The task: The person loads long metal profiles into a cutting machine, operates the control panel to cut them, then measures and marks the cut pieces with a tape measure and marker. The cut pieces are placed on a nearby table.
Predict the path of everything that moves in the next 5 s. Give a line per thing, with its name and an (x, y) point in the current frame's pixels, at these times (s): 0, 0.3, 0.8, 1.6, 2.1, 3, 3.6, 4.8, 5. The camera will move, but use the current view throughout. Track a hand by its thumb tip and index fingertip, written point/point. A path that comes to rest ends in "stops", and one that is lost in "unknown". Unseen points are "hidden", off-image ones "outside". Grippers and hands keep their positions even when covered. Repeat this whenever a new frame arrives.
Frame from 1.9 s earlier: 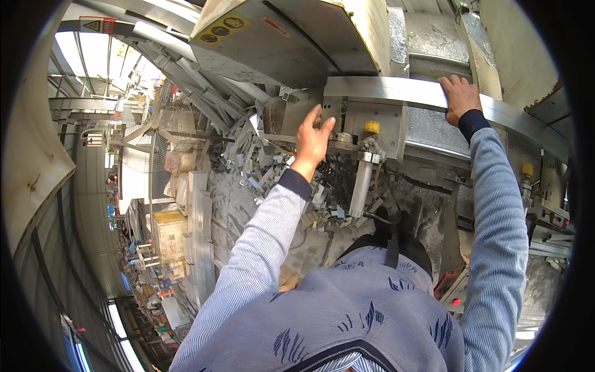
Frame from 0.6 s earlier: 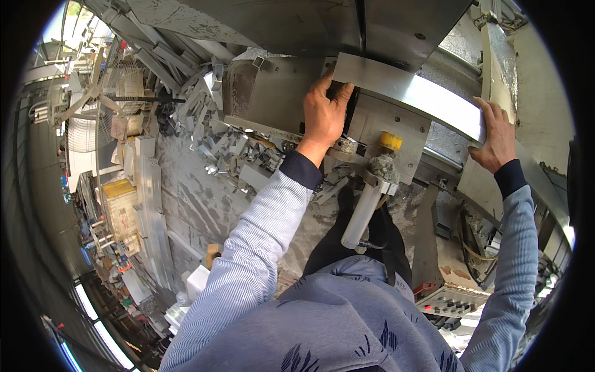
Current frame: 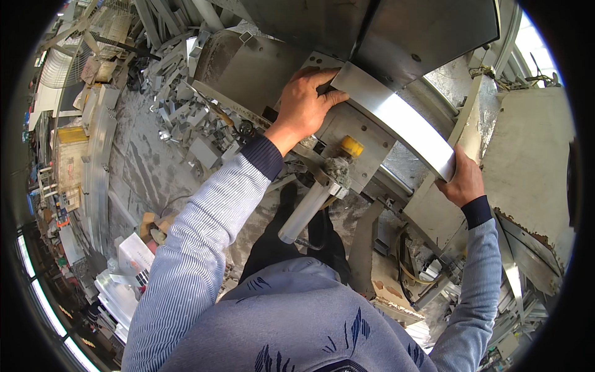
long aluminum profile: (409, 123) (409, 118) (410, 119) (414, 121) (415, 122) (421, 124) (421, 121) (457, 163) (463, 173)
left hand: (347, 93)/(337, 70) (353, 91)/(344, 70) (354, 93)/(345, 70) (355, 94)/(347, 70) (358, 94)/(349, 72) (444, 179)/(455, 150) (453, 162)/(453, 151) (442, 153)/(448, 138) (434, 161)/(446, 134)
right hand: (441, 178)/(455, 159) (443, 178)/(457, 159) (445, 181)/(459, 160) (445, 177)/(460, 162) (448, 178)/(461, 164) (447, 170)/(461, 159) (444, 171)/(458, 155) (441, 199)/(463, 177) (401, 295)/(416, 289)

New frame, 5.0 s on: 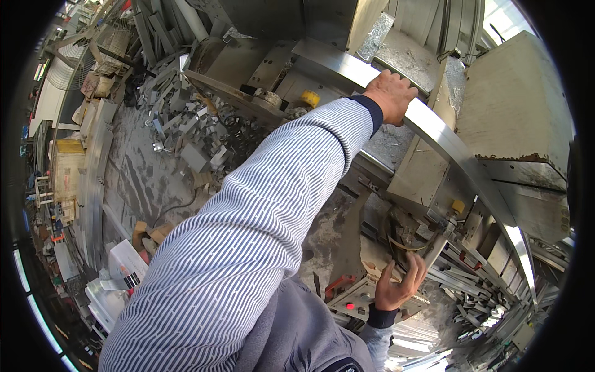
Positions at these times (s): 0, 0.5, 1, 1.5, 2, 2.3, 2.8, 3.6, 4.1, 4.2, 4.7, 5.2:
long aluminum profile: (432, 127) (452, 145) (501, 208) (504, 208) (505, 208) (507, 211) outside stops
left hand: (400, 121)/(406, 95) (392, 110)/(396, 87) (378, 93)/(385, 76) (372, 87)/(381, 69) (374, 85)/(383, 67) (376, 82)/(390, 55) (356, 121)/(365, 89) (233, 290)/(231, 280) (240, 279)/(241, 269) (236, 276)/(235, 267) (252, 278)/(249, 267) (254, 286)/(250, 275)
right hand: (395, 265)/(410, 254) (350, 311)/(365, 308) (347, 304)/(354, 307) (346, 301)/(349, 305) (349, 300)/(352, 303) (342, 305)/(352, 304) (322, 317)/(330, 311) (371, 311)/(388, 308) (378, 306)/(393, 298) (376, 306)/(392, 297) stops

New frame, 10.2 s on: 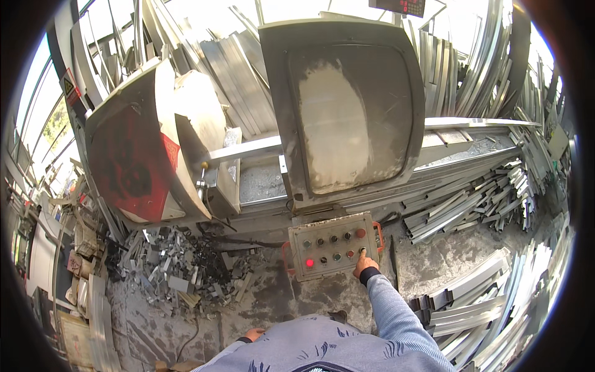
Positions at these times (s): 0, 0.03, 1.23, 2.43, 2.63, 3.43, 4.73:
short cut aluminum profile: hidden hidden hidden (251, 147) (251, 147) (251, 147) (269, 141)
left hand: (267, 333)/(264, 332) (267, 332)/(264, 331) (268, 323)/(265, 322) (262, 341)/(262, 337) (257, 345)/(257, 343) (245, 347)/(246, 345) (259, 152)/(260, 135)
right hand: (355, 271)/(366, 249) (355, 270)/(366, 249) (356, 267)/(366, 247) (350, 329)/(353, 322) (344, 329)/(348, 321) (331, 265)/(331, 270) (252, 345)/(250, 345)

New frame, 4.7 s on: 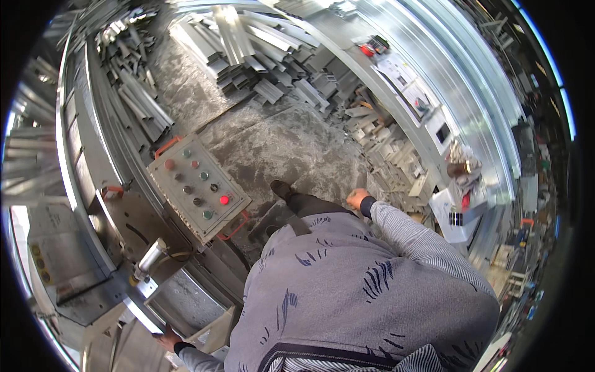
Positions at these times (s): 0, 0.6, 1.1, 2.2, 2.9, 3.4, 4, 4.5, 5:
short cut aluminum profile: (149, 321) (130, 302) (296, 206) (397, 123) (406, 147) (353, 104) (356, 131) (367, 127) (314, 95)
teal tape measure: (421, 107) (421, 107) (421, 107) (402, 154) (404, 175) (413, 182) (431, 174) (427, 175) (416, 162)
left hand: (165, 325)/(150, 333) (147, 306)/(125, 313) (322, 252)/(294, 250) (406, 163)/(383, 155) (395, 186)/(383, 169) (360, 169)/(346, 151) (347, 150)/(345, 161) (369, 154)/(353, 158) (308, 110)/(308, 101)
right hand: (347, 200)/(348, 202) (376, 195)/(376, 194) (414, 117)/(415, 112) (384, 171)/(371, 156) (381, 187)/(373, 172) (399, 192)/(392, 179) (410, 168)/(398, 165) (406, 171)/(392, 167) (386, 174)/(378, 151)

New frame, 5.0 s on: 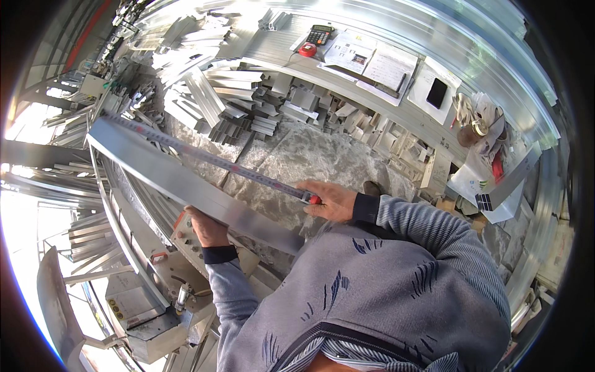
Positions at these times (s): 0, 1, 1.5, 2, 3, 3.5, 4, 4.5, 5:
short cut aluminum profile: (191, 191) (212, 214) (218, 222) (221, 223) (317, 229) (315, 232) (302, 238) (289, 178) (321, 145)
teal tape measure: (313, 199) (351, 188) (345, 188) (347, 192) (415, 142) (378, 76) stops
black marker: (401, 83) (401, 83) (401, 83) (401, 83) (401, 83) (401, 83) (405, 80) (353, 139) (338, 149)
left hand: (183, 210)/(202, 187) (162, 227)/(180, 199) (167, 241)/(184, 211) (171, 238)/(184, 214) (315, 259)/(311, 260) (322, 271)/(318, 274) (317, 277)/(313, 281) (303, 211)/(299, 216) (323, 187)/(314, 175)
right hand: (307, 212)/(297, 188) (360, 195)/(350, 179) (357, 190)/(346, 175) (360, 194)/(348, 178) (410, 140)/(411, 144) (381, 83)/(381, 86) (397, 91)/(404, 94) (354, 154)/(344, 149) (325, 167)/(329, 173)

